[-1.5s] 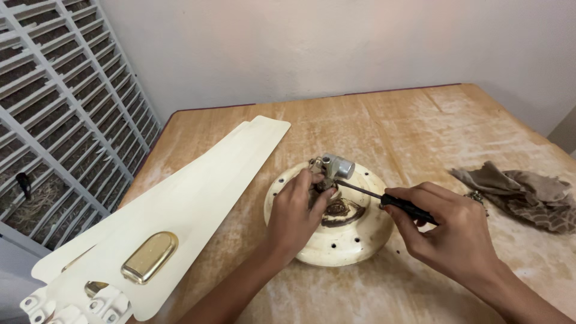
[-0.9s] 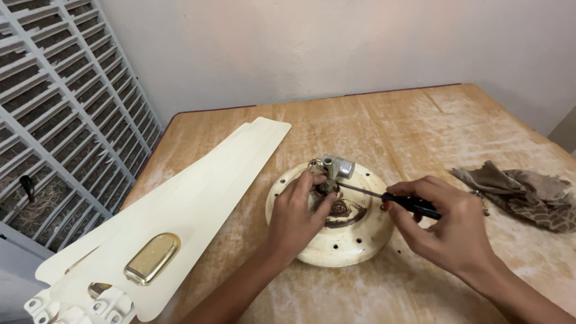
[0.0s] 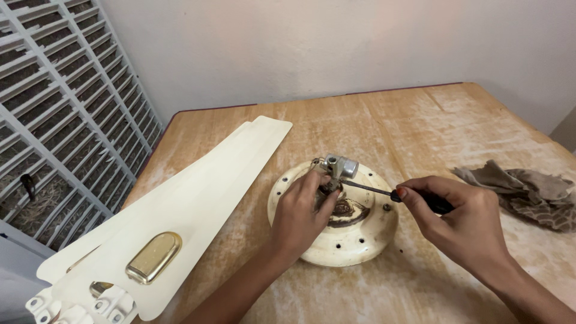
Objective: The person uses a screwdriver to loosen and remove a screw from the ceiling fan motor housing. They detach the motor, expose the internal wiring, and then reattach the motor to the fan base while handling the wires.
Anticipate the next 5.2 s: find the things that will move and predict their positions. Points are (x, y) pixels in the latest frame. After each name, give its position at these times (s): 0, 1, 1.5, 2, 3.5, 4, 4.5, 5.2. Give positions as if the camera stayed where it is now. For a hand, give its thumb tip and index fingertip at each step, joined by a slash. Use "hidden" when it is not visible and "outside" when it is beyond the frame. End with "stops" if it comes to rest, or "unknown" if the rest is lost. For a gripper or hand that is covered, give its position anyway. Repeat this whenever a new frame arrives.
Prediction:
right hand: (406, 194)/(405, 186) (404, 199)/(400, 186) (404, 199)/(400, 188) (403, 199)/(402, 188) (394, 214)/(393, 205) (392, 208)/(398, 194) (401, 207)/(396, 195) (395, 207)/(396, 191)

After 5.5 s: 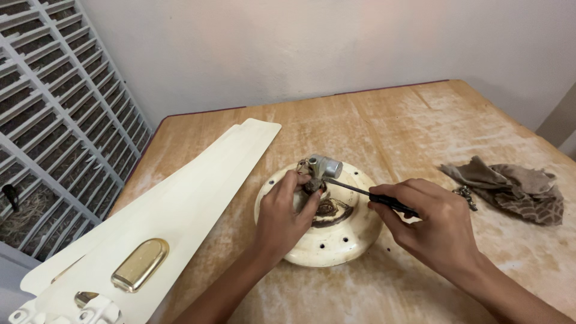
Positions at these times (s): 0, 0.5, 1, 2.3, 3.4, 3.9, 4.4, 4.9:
right hand: (379, 206)/(379, 191) (390, 207)/(382, 200) (397, 210)/(389, 187) (389, 211)/(386, 197) (386, 209)/(383, 199) (382, 216)/(378, 199) (386, 211)/(382, 193) (388, 213)/(381, 197)

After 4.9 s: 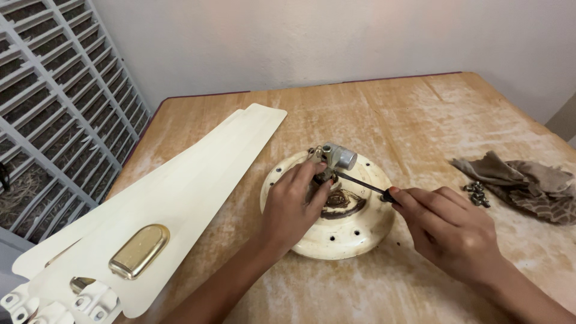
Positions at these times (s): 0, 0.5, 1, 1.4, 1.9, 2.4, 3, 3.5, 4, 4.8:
black-handled screwdriver: (387, 194) (385, 196) (384, 196) (386, 197) (383, 196) (382, 196) (379, 198) (384, 200) (381, 198) (378, 202)
right hand: (402, 206)/(396, 190) (419, 213)/(396, 193) (416, 210)/(396, 198) (395, 207)/(395, 191) (415, 213)/(394, 194) (403, 204)/(384, 199) (407, 211)/(388, 194) (381, 210)/(394, 189) (400, 213)/(389, 195) (401, 220)/(382, 199)

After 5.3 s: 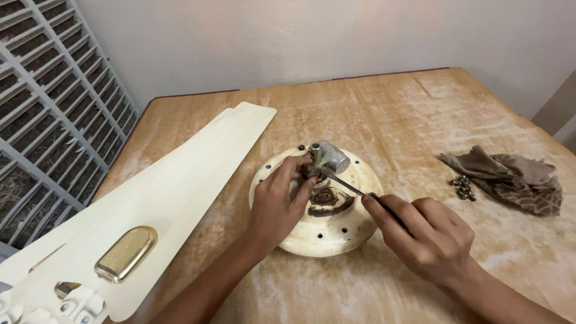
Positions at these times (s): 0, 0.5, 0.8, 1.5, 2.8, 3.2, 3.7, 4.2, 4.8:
right hand: (387, 213)/(371, 194) (387, 215)/(369, 198) (384, 215)/(370, 199) (370, 211)/(368, 193) (371, 207)/(373, 190) (375, 209)/(368, 192) (386, 201)/(369, 183) (376, 197)/(378, 177) (376, 204)/(366, 189)

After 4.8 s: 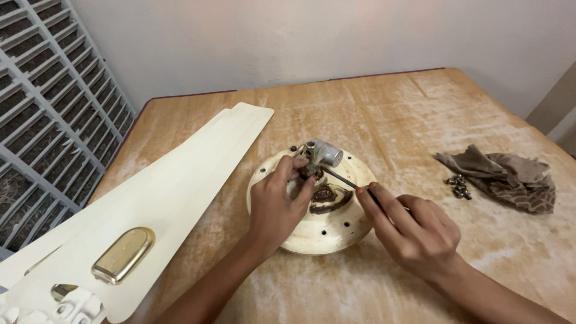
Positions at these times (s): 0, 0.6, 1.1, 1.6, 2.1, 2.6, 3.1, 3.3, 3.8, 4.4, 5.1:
black-handled screwdriver: (364, 191) (362, 192) (365, 193) (362, 194) (368, 194) (363, 193) (360, 196) (354, 196) (364, 204) (379, 177) (353, 161)
left hand: (313, 178)/(303, 166) (312, 179)/(304, 165) (313, 178)/(304, 165) (313, 179)/(304, 165) (313, 179)/(304, 165) (311, 178)/(303, 155) (306, 177)/(299, 152) (307, 176)/(300, 155) (313, 176)/(303, 155) (315, 177)/(305, 164) (312, 180)/(305, 164)
right hand: (374, 202)/(364, 187) (379, 205)/(364, 188) (363, 201)/(372, 186) (376, 208)/(364, 191) (361, 199)/(375, 181) (381, 210)/(371, 185) (376, 213)/(360, 194) (376, 218)/(362, 197) (362, 209)/(370, 194) (379, 185)/(384, 170) (339, 180)/(344, 159)

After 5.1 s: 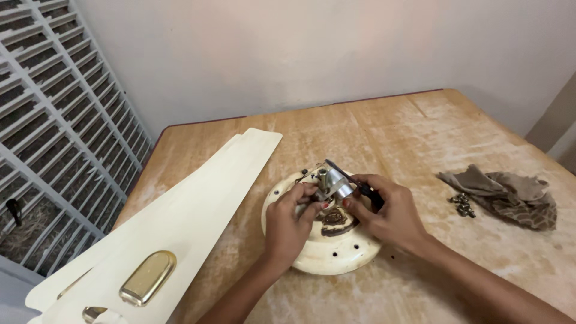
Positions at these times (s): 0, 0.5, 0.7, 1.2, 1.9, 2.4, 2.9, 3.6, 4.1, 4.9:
black-handled screwdriver: (359, 184) (352, 204) (349, 202) (353, 200) (352, 202) (356, 199) (355, 195) (353, 188) (349, 190) (357, 277)
silver capacitor with bracket: (338, 183) (338, 183) (338, 183) (339, 179) (336, 178) (324, 177) (320, 176) (320, 166) (315, 156) (310, 214)
left hand: (321, 204)/(314, 189) (323, 205)/(315, 191) (326, 208)/(317, 191) (315, 211)/(318, 191) (314, 218)/(309, 188) (312, 221)/(309, 189) (315, 206)/(310, 182) (297, 198)/(291, 182) (303, 194)/(291, 169) (314, 234)/(322, 203)
right hand: (347, 203)/(351, 183) (350, 210)/(346, 195) (350, 208)/(344, 192) (346, 205)/(342, 192) (341, 206)/(343, 188) (344, 202)/(345, 186) (343, 199)/(344, 178) (342, 188)/(343, 168) (340, 184)/(343, 156) (349, 230)/(342, 216)

